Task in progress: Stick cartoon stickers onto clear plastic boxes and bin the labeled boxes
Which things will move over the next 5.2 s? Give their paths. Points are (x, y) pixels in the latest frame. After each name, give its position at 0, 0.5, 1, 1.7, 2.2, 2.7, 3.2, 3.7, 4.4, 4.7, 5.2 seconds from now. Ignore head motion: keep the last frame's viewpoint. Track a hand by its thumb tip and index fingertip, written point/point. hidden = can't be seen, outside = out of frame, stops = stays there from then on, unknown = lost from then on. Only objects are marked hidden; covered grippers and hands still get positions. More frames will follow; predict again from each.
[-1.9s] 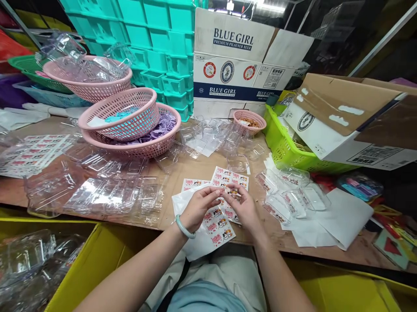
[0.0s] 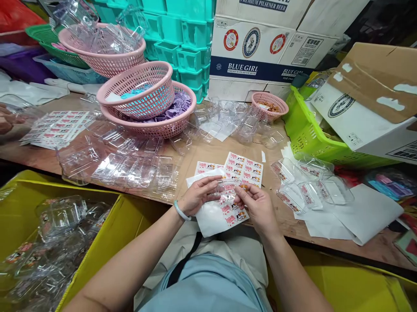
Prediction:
partly used cartoon sticker sheet: (218, 208) (218, 208) (218, 208) (218, 208) (220, 204) (213, 204) (225, 202) (233, 205) (233, 205) (226, 201) (226, 201)
small clear plastic box: (227, 191) (227, 191) (226, 190) (231, 188) (275, 154) stops
cartoon sticker: hidden hidden hidden hidden hidden hidden hidden hidden (228, 180) (274, 174) (229, 174)
left hand: (217, 183)/(222, 178) (218, 183)/(222, 177) (220, 184)/(223, 178) (225, 189)/(222, 182) (214, 178)/(209, 165) (212, 177)/(202, 179) (212, 187)/(209, 175) (219, 195)/(217, 177) (213, 198)/(219, 173) (208, 180)/(212, 163) (225, 171)/(223, 174)
right hand: (234, 188)/(236, 194) (233, 187)/(234, 194) (233, 187)/(233, 194) (247, 183)/(256, 181) (268, 157)/(275, 150) (218, 184)/(220, 176) (216, 194)/(218, 185) (219, 194)/(221, 186) (232, 185)/(228, 186) (275, 174)/(270, 173) (234, 174)/(236, 171)

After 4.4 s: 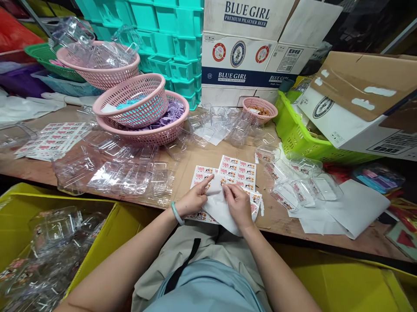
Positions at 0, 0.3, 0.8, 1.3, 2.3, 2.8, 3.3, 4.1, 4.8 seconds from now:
small clear plastic box: hidden hidden hidden (196, 146) (216, 187) (216, 189) (215, 188) (215, 188) (217, 192)
cartoon sticker: (222, 182) (264, 174) (221, 175) (196, 170) (216, 187) stops
left hand: (207, 200)/(214, 176) (202, 183)/(205, 166) (217, 173)/(216, 176) (190, 157)/(199, 162) (207, 178)/(214, 177) (207, 178)/(215, 178) (206, 178)/(215, 177) (207, 178)/(216, 178) (216, 188)/(216, 181)
right hand: (226, 186)/(223, 187) (265, 173)/(261, 173) (226, 176)/(229, 172) (204, 146)/(197, 138) (224, 187)/(226, 190) (221, 189)/(223, 190) (219, 187)/(221, 190) (219, 186)/(221, 189) (222, 186)/(223, 191)

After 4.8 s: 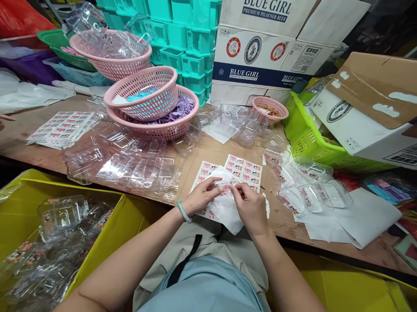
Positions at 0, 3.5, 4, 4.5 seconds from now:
partly used cartoon sticker sheet: (227, 205) (227, 205) (228, 200) (236, 208)

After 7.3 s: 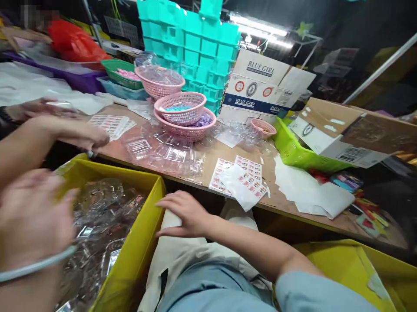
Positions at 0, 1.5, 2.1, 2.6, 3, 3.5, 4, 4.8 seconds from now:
partly used cartoon sticker sheet: (244, 186) (244, 170) (243, 169) (223, 160) stops
small clear plastic box: hidden hidden hidden hidden hidden (269, 145) (252, 157) (244, 163)
cartoon sticker: hidden hidden (260, 177) (259, 162) (253, 155) (257, 153) (248, 154) (243, 162)
left hand: (107, 176)/(116, 172) (258, 176)/(258, 179) (248, 177)/(248, 179) (263, 165)/(262, 170) (254, 157)/(249, 160) (260, 153)/(258, 159) (252, 156)/(244, 155) (240, 166)/(238, 163)
right hand: (159, 239)/(155, 208) (255, 181)/(256, 175) (265, 175)/(259, 174) (255, 179)/(255, 167) (262, 161)/(259, 164) (268, 147)/(275, 137) (260, 164)/(267, 156) (247, 163)/(246, 167)

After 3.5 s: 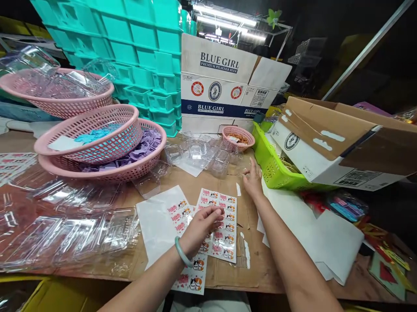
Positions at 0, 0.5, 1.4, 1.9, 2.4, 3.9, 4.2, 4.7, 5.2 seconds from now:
partly used cartoon sticker sheet: (166, 225) (166, 225) (166, 225) (166, 225) (166, 225) (166, 239) (161, 262) (163, 257) (179, 247)
small clear plastic box: (244, 172) (210, 220) (200, 231) (200, 232) (215, 236) (275, 212) stops
cartoon sticker: (218, 211) (203, 212) (199, 228) (200, 229) (214, 241) (270, 216) stops
left hand: (223, 209)/(224, 212) (208, 220)/(203, 207) (189, 241)/(195, 220) (193, 244)/(196, 222) (210, 255)/(212, 226) (150, 279)/(146, 286) (145, 311)/outside (161, 299)/(173, 278) (166, 286)/(174, 279)
right hand: (244, 175)/(251, 159) (225, 234)/(236, 214) (200, 238)/(201, 241) (199, 237)/(201, 242) unknown

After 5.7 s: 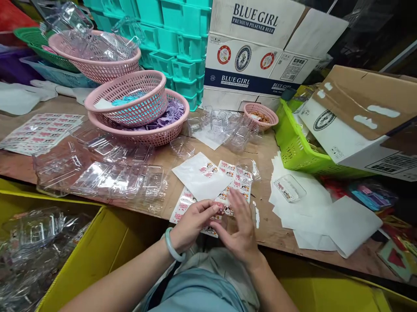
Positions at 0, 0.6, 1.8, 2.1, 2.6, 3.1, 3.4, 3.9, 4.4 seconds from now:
partly used cartoon sticker sheet: (202, 177) (202, 177) (202, 177) (202, 177) (202, 177) (202, 177) (202, 177) (207, 172) (200, 185)
small clear plastic box: (248, 170) (251, 162) (214, 207) (214, 207) (213, 207) (248, 214) (328, 202) (312, 195) (312, 195)
cartoon sticker: (220, 208) (229, 198) (214, 208) (214, 207) (213, 206) (245, 218) (269, 210) (306, 199) (306, 199)
left hand: (223, 206)/(227, 208) (229, 194)/(233, 194) (205, 199)/(213, 193) (206, 199)/(213, 193) (215, 209)/(214, 193) (245, 218)/(244, 197) (247, 214)/(248, 208) (198, 188)/(193, 184) (201, 196)/(205, 192)
right hand: (219, 218)/(225, 195) (249, 160)/(251, 150) (219, 205)/(221, 207) (218, 206)/(220, 208) (217, 207)/(221, 211) (256, 219)/(255, 200) (317, 200)/(347, 202) (219, 191)/(217, 187) (212, 205)/(212, 195)

